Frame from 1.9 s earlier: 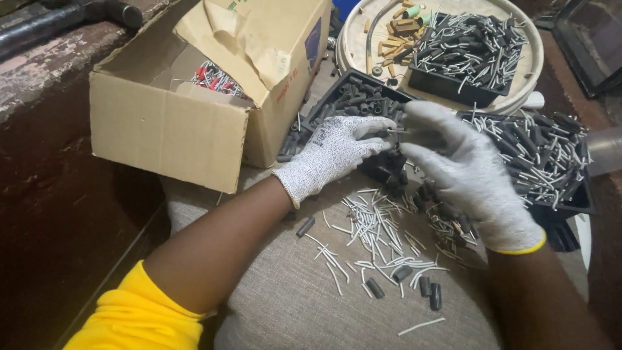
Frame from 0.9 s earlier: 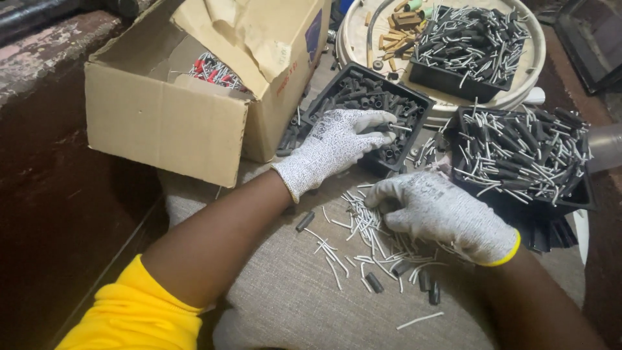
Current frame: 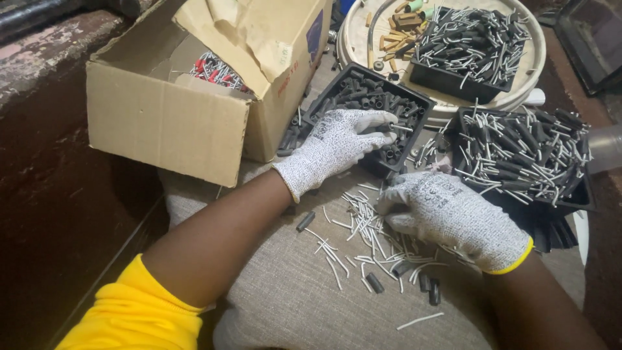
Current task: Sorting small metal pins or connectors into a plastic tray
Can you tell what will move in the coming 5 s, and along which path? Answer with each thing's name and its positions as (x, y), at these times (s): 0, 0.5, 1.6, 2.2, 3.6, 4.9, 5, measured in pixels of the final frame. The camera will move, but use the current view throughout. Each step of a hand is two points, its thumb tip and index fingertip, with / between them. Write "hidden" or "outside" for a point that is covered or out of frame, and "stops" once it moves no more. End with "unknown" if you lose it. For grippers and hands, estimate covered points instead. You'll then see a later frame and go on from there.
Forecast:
black sleeve with white wire: (391, 126) (391, 127) (391, 128) (391, 130) (394, 134) (405, 129) (405, 133)
short white wire piece: hidden hidden (381, 205) (428, 122) (406, 128) (414, 127) (413, 131)
left hand: (392, 138)/(397, 121) (393, 139)/(398, 124) (393, 139)/(398, 121) (392, 141)/(400, 125) (389, 145)/(398, 127) (397, 138)/(409, 114) (398, 142)/(408, 117)
right hand: (387, 224)/(378, 214) (399, 230)/(379, 225) (391, 215)/(377, 209) (433, 131)/(429, 102) (420, 126)/(416, 127) (425, 126)/(426, 113) (424, 130)/(424, 118)

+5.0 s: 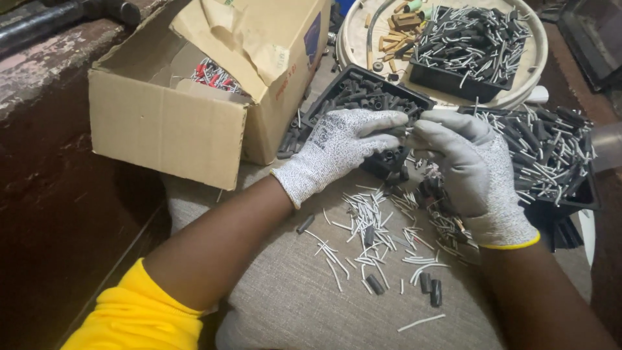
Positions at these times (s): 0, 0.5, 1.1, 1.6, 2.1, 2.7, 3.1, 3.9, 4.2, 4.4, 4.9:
black sleeve with white wire: (402, 131) (406, 139) (393, 137) (384, 96) (385, 103) (386, 104) (389, 105) (389, 105) (390, 111) (396, 116) (395, 125)
short white wire piece: hidden hidden hidden hidden hidden hidden hidden hidden (361, 202) (402, 131) (400, 130)
left hand: (395, 141)/(405, 116) (405, 150)/(413, 129) (391, 144)/(408, 121) (385, 112)/(386, 85) (387, 112)/(390, 87) (385, 118)/(391, 91) (387, 121)/(393, 94) (385, 126)/(396, 97) (387, 129)/(398, 101) (388, 133)/(401, 104) (386, 138)/(399, 111)
right hand: (422, 128)/(422, 116) (415, 144)/(422, 132) (403, 141)/(408, 129) (393, 158)/(389, 130) (358, 205)/(342, 189) (365, 215)/(349, 200) (367, 207)/(352, 192) (362, 212)/(352, 201) (384, 193)/(366, 188) (413, 141)/(416, 124) (418, 143)/(413, 130)

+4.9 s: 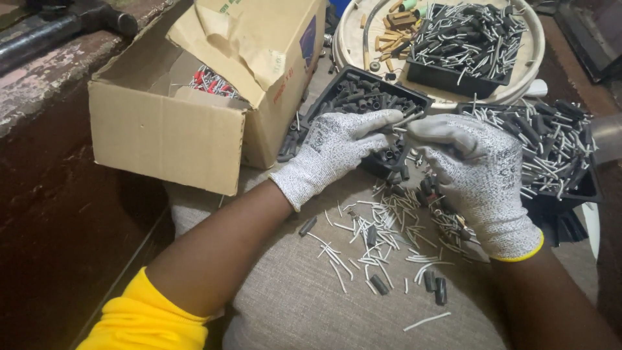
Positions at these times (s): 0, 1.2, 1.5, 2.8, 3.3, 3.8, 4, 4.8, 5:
black sleeve with white wire: (396, 124) (402, 136) (404, 136) (399, 136) (576, 100) (552, 113) hidden hidden hidden
left hand: (386, 138)/(399, 111) (396, 145)/(406, 120) (397, 143)/(406, 118) (387, 144)/(406, 117) (395, 126)/(395, 88) (396, 127)/(398, 95) (394, 127)/(397, 97) (380, 105)/(378, 78) (368, 96)/(364, 72)
right hand: (419, 142)/(414, 129) (411, 126)/(417, 120) (411, 128)/(420, 122) (407, 151)/(406, 135) (586, 105)/(583, 95) (558, 131)/(559, 112) (557, 132)/(567, 110) (404, 212)/(383, 201) (414, 229)/(372, 210)

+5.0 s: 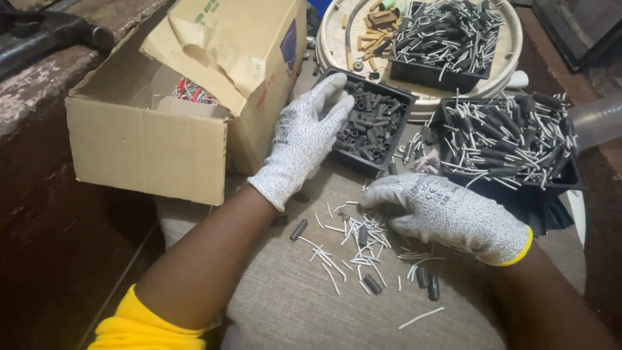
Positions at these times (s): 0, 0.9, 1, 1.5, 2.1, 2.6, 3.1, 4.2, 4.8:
left hand: (350, 100)/(345, 76) (347, 102)/(342, 82) (345, 104)/(341, 82) (324, 96)/(328, 67) (348, 106)/(345, 102) (346, 94)/(337, 90) (349, 97)/(340, 91) (359, 128)/(365, 103) (332, 89)/(346, 83)
right hand: (404, 229)/(362, 213) (383, 203)/(366, 196) (399, 191)/(378, 180) (378, 180)/(370, 165) (361, 132)/(350, 116) (359, 141)/(350, 116) (372, 138)/(359, 124) (368, 121)/(358, 108) (373, 209)/(351, 199)

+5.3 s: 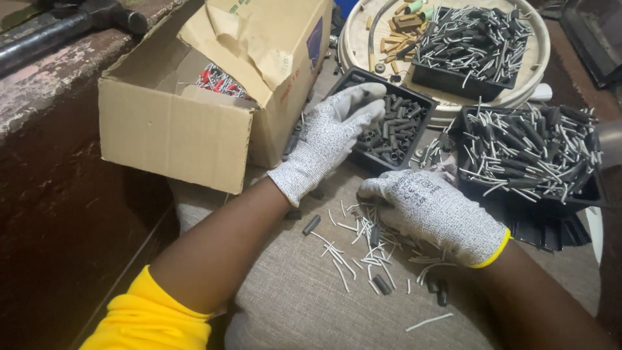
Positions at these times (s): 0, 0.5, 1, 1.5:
short black tube sleeve: (370, 98) (380, 114) (393, 131) (386, 137)
short white wire piece: hidden (384, 190) (411, 137) (406, 144)
left hand: (389, 106)/(380, 87) (390, 118)/(388, 128) (393, 141)/(393, 130) (387, 141)/(381, 135)
right hand: (382, 211)/(357, 200) (390, 189)/(383, 182) (413, 140)/(410, 124) (411, 141)/(406, 128)

